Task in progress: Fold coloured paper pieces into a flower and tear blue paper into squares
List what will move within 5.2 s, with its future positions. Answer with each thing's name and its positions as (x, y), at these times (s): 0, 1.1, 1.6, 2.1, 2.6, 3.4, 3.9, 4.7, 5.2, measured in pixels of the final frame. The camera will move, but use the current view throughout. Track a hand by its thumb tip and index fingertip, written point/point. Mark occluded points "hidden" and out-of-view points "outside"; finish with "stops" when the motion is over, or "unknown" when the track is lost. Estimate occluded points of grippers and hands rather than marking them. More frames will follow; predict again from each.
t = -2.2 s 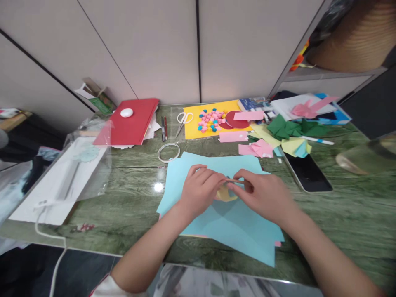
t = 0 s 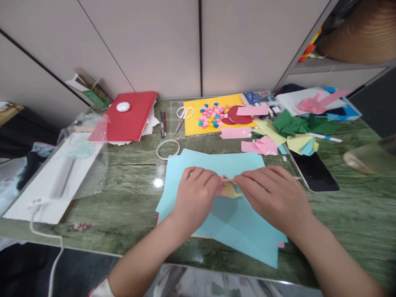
pink, yellow and blue origami flower: (228, 189) (229, 197) (230, 197) (230, 199) (231, 200) (230, 196) (225, 190) (230, 191) (230, 190)
thin wooden stick: (263, 179) (262, 177) (262, 178) (261, 180) (261, 178) (261, 179) (258, 180) (254, 183) (252, 182)
left hand: (221, 182)/(219, 183) (221, 184)/(219, 185) (219, 185)/(219, 185) (218, 186)/(218, 185) (216, 187)/(218, 186) (218, 186)/(217, 187) (217, 178)/(212, 181) stops
right hand: (245, 183)/(237, 182) (246, 183)/(234, 180) (243, 183)/(232, 181) (241, 184)/(230, 181) (242, 184)/(230, 182) (241, 185)/(229, 181) (245, 178)/(247, 174) (241, 184)/(258, 194) (242, 184)/(257, 192)

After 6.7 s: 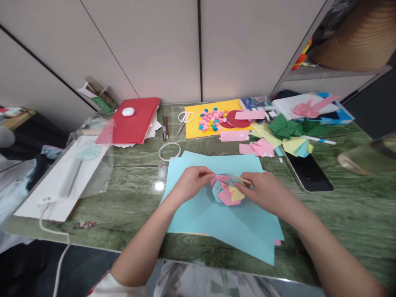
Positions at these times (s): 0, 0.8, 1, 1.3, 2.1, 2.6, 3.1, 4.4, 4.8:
pink, yellow and blue origami flower: (227, 190) (227, 192) (227, 192) (227, 192) (227, 189) (227, 184) (227, 187) (234, 169) (232, 170)
thin wooden stick: (249, 182) (247, 184) (247, 184) (247, 185) (249, 183) (251, 177) (251, 179) (257, 169) (256, 170)
left hand: (213, 175)/(215, 180) (220, 181)/(216, 185) (221, 181)/(217, 186) (222, 180)/(219, 185) (219, 178)/(216, 180) (214, 174)/(213, 173) (216, 178)/(213, 175) (226, 177)/(218, 182) (226, 176)/(221, 181)
right hand: (237, 183)/(252, 191) (237, 186)/(251, 194) (237, 186)/(251, 194) (237, 187)/(250, 195) (238, 185)/(251, 192) (241, 179)/(254, 186) (239, 180)/(252, 188) (248, 170)/(254, 174) (248, 171)/(252, 174)

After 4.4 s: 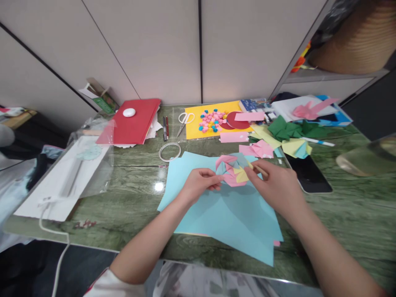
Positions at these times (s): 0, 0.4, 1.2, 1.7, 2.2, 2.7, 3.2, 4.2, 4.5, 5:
pink, yellow and blue origami flower: (233, 170) (232, 171) (228, 173) (228, 178) (222, 194) (223, 193) (223, 189) stops
thin wooden stick: (257, 170) (255, 171) (252, 177) (252, 175) hidden hidden hidden hidden hidden (262, 187)
left hand: (226, 177)/(218, 182) (225, 177)/(220, 181) (222, 177)/(220, 182) (216, 169)/(206, 176) (219, 177)/(216, 172) (218, 179)/(225, 173) (220, 178)/(222, 178) (224, 180)/(221, 178) (221, 184)/(219, 186) (220, 181)/(219, 184)
right hand: (248, 170)/(253, 175) (247, 172)/(251, 175) (241, 175)/(243, 176) (242, 175)/(250, 183) (238, 176)/(235, 181) (237, 180)/(232, 182) (235, 183)/(234, 182) (237, 183)/(234, 183) (239, 186)/(233, 188) (237, 188)/(231, 188)

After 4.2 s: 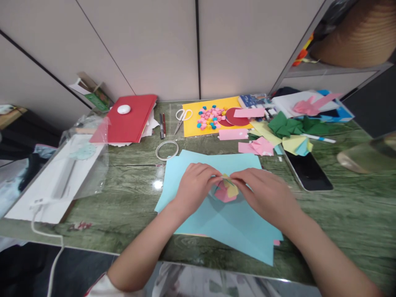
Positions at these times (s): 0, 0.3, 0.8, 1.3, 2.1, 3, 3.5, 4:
pink, yellow and blue origami flower: (225, 190) (225, 191) (224, 189) (221, 179) (226, 181) (226, 193) (225, 185) (227, 190)
thin wooden stick: hidden hidden (263, 188) (251, 153) (256, 157) (266, 170) (255, 154) (261, 165)
left hand: (223, 180)/(220, 177) (219, 184)/(218, 185) (219, 181)/(218, 184) (209, 168)/(208, 170) (213, 171)/(214, 171) (218, 175)/(219, 174) (214, 172)/(216, 173) (217, 177)/(219, 176)
right hand: (237, 183)/(234, 182) (239, 186)/(232, 187) (236, 188)/(231, 188) (236, 198)/(233, 192) (229, 178)/(228, 168) (248, 169)/(248, 174) (232, 179)/(234, 169) (244, 171)/(243, 166)

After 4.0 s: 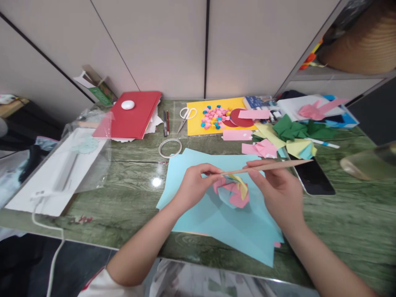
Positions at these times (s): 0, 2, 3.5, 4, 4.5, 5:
pink, yellow and blue origami flower: (231, 191) (231, 187) (236, 180) stops
thin wooden stick: (267, 167) (294, 174) (254, 170) (253, 169) stops
left hand: (222, 177)/(223, 176) (220, 172)/(224, 178) (223, 176)/(217, 176) (222, 175)/(219, 179) (222, 175)/(220, 181) (220, 167)/(218, 165)
right hand: (250, 172)/(249, 167) (271, 161)/(261, 160) (240, 176)/(244, 172) stops

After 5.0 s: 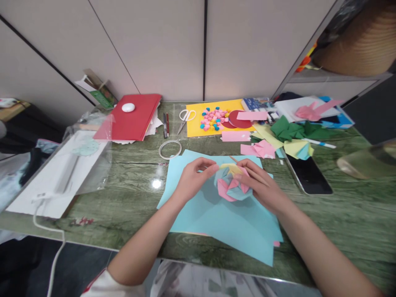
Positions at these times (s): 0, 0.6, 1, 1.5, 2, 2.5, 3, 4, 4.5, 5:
pink, yellow and blue origami flower: (233, 182) (223, 186) (222, 184) (221, 176) (227, 179) (227, 182) (225, 182) (230, 171) stops
thin wooden stick: (249, 171) (248, 168) (267, 169) (242, 168) (244, 168) (244, 170) (245, 171) (256, 167) stops
left hand: (219, 167)/(218, 166) (218, 172)/(217, 166) (218, 173)/(220, 169) (213, 165)/(210, 162) (218, 168)/(214, 166) (219, 172)/(215, 167) (217, 171)/(216, 167) (221, 172)/(212, 166) (221, 173)/(214, 166) (221, 172)/(214, 163)
right hand: (237, 176)/(240, 173) (242, 167)/(238, 170) (265, 160)/(253, 169) (234, 174)/(235, 170) (238, 174)/(238, 170) (236, 177)/(237, 172) (234, 178)/(236, 173) (240, 173)/(246, 165) stops

